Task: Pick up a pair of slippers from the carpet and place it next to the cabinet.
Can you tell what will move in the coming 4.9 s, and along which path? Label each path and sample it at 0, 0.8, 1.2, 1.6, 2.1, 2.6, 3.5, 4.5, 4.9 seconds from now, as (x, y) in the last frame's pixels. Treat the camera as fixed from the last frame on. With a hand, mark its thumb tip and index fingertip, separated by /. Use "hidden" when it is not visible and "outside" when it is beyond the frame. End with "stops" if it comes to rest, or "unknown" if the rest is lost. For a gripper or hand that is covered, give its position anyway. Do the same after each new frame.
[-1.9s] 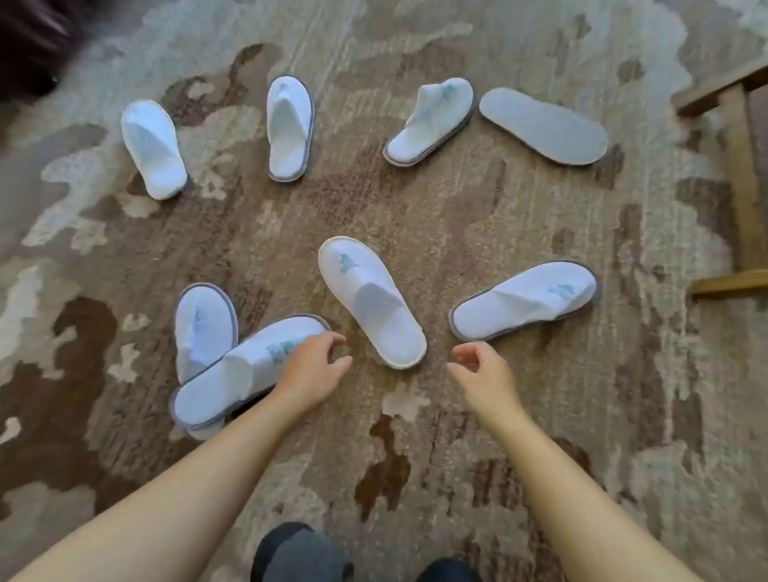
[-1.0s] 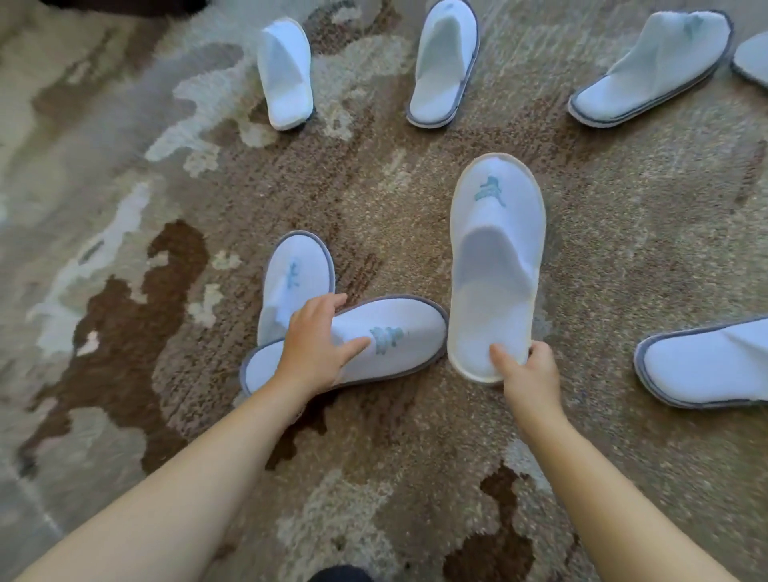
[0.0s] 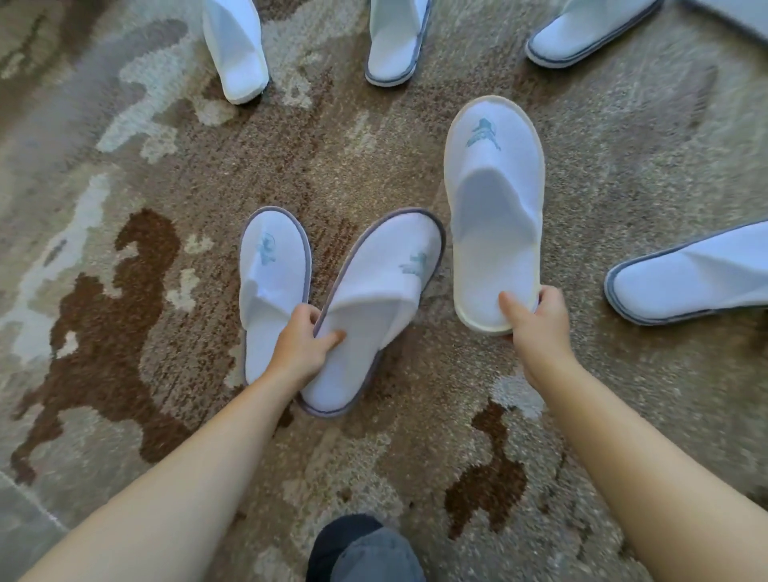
white slipper with cream trim: (494, 216) hidden hidden hidden hidden hidden hidden outside outside

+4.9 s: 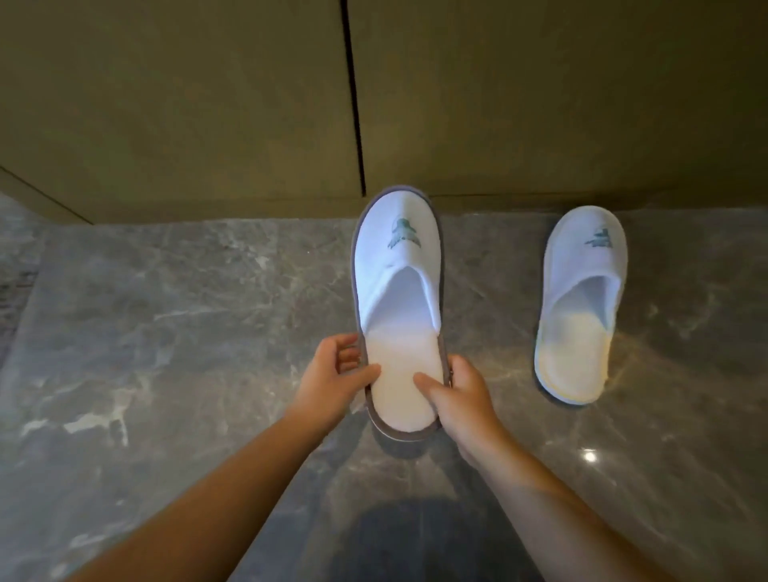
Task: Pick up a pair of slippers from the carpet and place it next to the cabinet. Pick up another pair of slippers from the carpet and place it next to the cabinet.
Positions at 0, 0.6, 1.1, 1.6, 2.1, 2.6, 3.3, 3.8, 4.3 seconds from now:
white slipper with gray trim: (400, 312) (291, 318) (292, 308) (234, 310) (234, 310) (234, 310) hidden hidden hidden
left hand: (377, 363)/(357, 338) (317, 412)/(290, 350) (334, 397)/(315, 342) (288, 385)/(265, 356) unknown
right hand: (411, 371)/(423, 360) (339, 368)/(368, 330) (357, 402)/(384, 347) (353, 380)/(358, 340) unknown

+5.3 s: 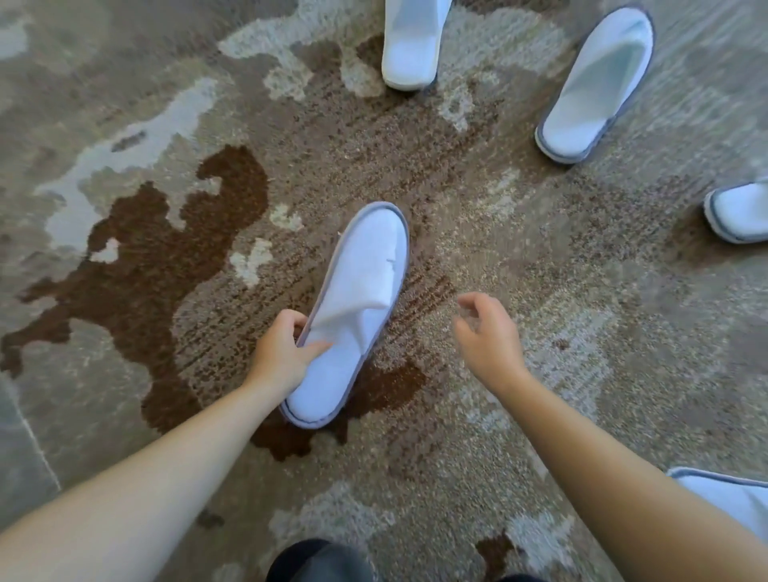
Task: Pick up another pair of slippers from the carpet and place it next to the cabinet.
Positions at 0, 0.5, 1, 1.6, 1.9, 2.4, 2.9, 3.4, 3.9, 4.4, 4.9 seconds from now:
white slipper with gray trim and creased upper: (348, 314) (295, 52) (325, 60) (315, 32) outside hidden hidden hidden hidden hidden hidden
white slipper with cream trim: (414, 34) (414, 34) (418, 15) outside outside hidden hidden hidden hidden hidden hidden
left hand: (327, 332)/(310, 326) (258, 67)/(243, 63) (307, 74)/(297, 67) (298, 51)/(286, 35) outside unknown
right hand: (453, 312)/(455, 290) (466, 38)/(469, 37) (411, 65)/(435, 67) (416, 45)/(419, 48) outside unknown

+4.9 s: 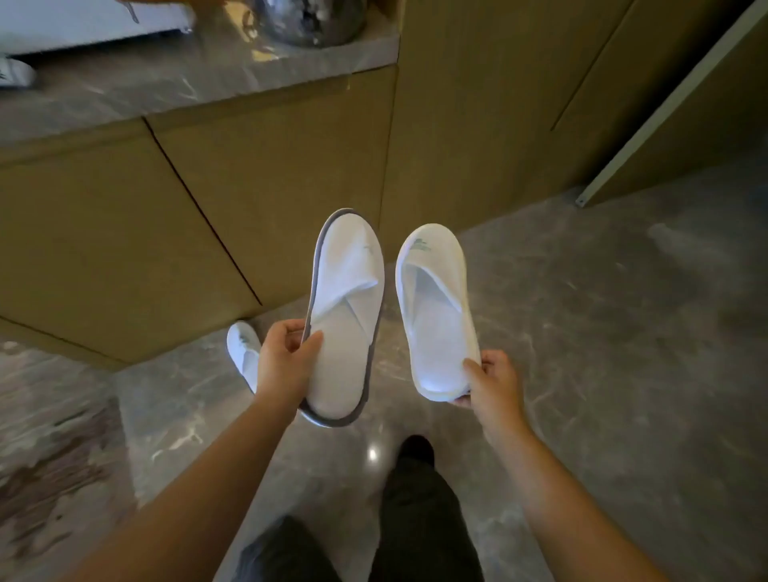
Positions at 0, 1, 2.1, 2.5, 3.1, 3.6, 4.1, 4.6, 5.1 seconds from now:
white slipper with gray trim and creased upper: (343, 317) (360, 329) (294, 339) stops
white slipper with cream trim: (437, 312) (395, 320) stops
left hand: (316, 328)/(308, 322) (350, 335)/(349, 331) (273, 376)/(251, 363) (281, 378)/(252, 367) (278, 380)/(252, 370) (278, 383)/(254, 372) (283, 382)/(264, 366) (319, 375)/(310, 348) (321, 373)/(310, 347)
right hand: (462, 361)/(465, 357) (398, 342)/(401, 342) (301, 348)/(308, 338) (300, 358)/(308, 349) (284, 382)/(297, 349) (291, 378)/(299, 349) (296, 364)/(305, 344) (348, 344)/(368, 328) (346, 344)/(362, 322)

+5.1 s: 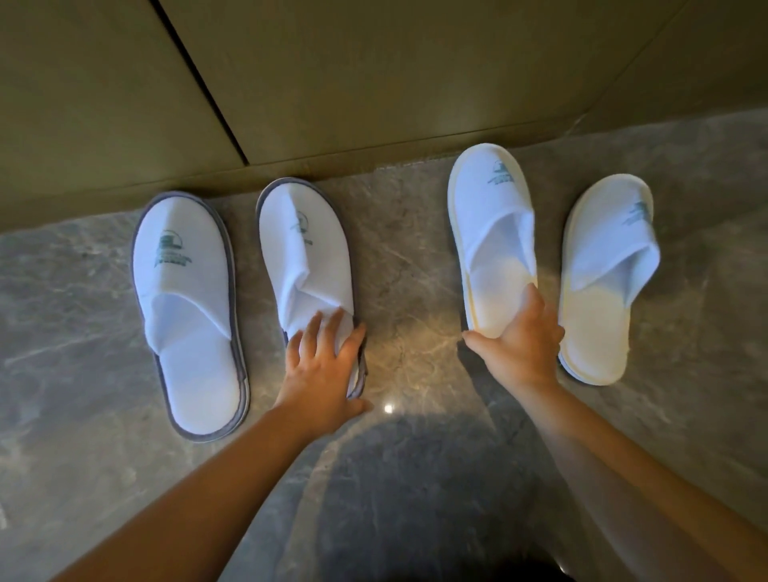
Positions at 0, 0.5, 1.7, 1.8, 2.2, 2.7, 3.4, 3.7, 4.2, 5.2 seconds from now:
white slipper with cream trim: (493, 242) (737, 201) (581, 219) (582, 233) (582, 233) (582, 233) (582, 233) (582, 233) (582, 233) (584, 222)
white slipper with cream trim: (606, 278) (606, 278) (478, 253) (473, 252) (442, 249) (430, 272) (420, 262) (429, 260) (424, 263) (432, 267)
left hand: (377, 398)/(361, 315) (527, 330)/(507, 262) (482, 294)/(459, 295) (479, 295)/(460, 293) (378, 313)/(327, 285) (368, 374)/(292, 315) (373, 373)/(307, 313) (374, 373)/(304, 314) (374, 374)/(305, 313) (465, 374)/(467, 297)
right hand: (462, 331)/(522, 280) (649, 313)/(753, 269) (547, 295)/(578, 262) (520, 289)/(533, 264) (462, 291)/(467, 289) (432, 327)/(477, 279) (404, 360)/(425, 297) (412, 356)/(433, 296) (408, 359)/(430, 298) (543, 308)/(605, 259)

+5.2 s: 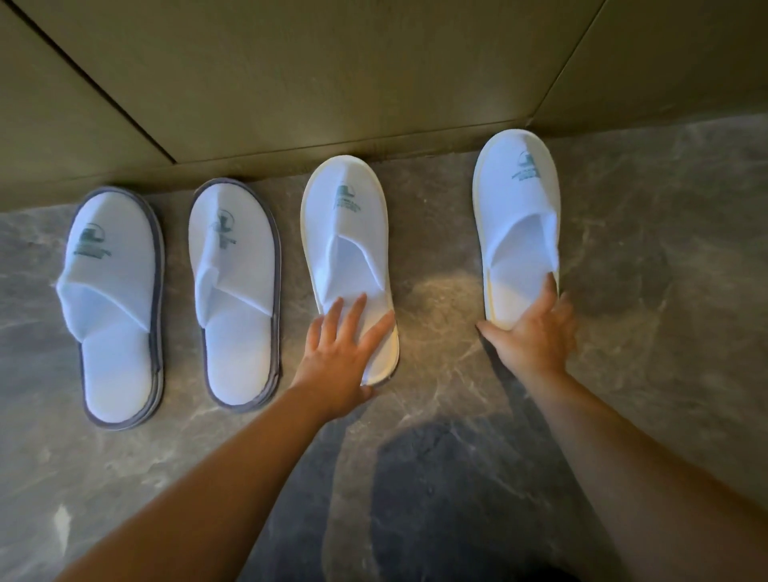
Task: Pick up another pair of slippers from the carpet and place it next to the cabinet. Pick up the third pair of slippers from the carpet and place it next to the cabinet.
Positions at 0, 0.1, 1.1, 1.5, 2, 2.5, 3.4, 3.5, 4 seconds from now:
white slipper with cream trim: (518, 232) (515, 233) (463, 246) (460, 242) (460, 242) (460, 242) hidden hidden hidden
left hand: (384, 384)/(388, 304) (386, 383)/(391, 303) (385, 388)/(386, 305) (388, 390)/(387, 306) (260, 345)/(259, 278) unknown
right hand: (476, 321)/(546, 272) (477, 323)/(542, 272) (438, 340)/(495, 287) (433, 340)/(493, 287) (432, 285)/(440, 251) unknown

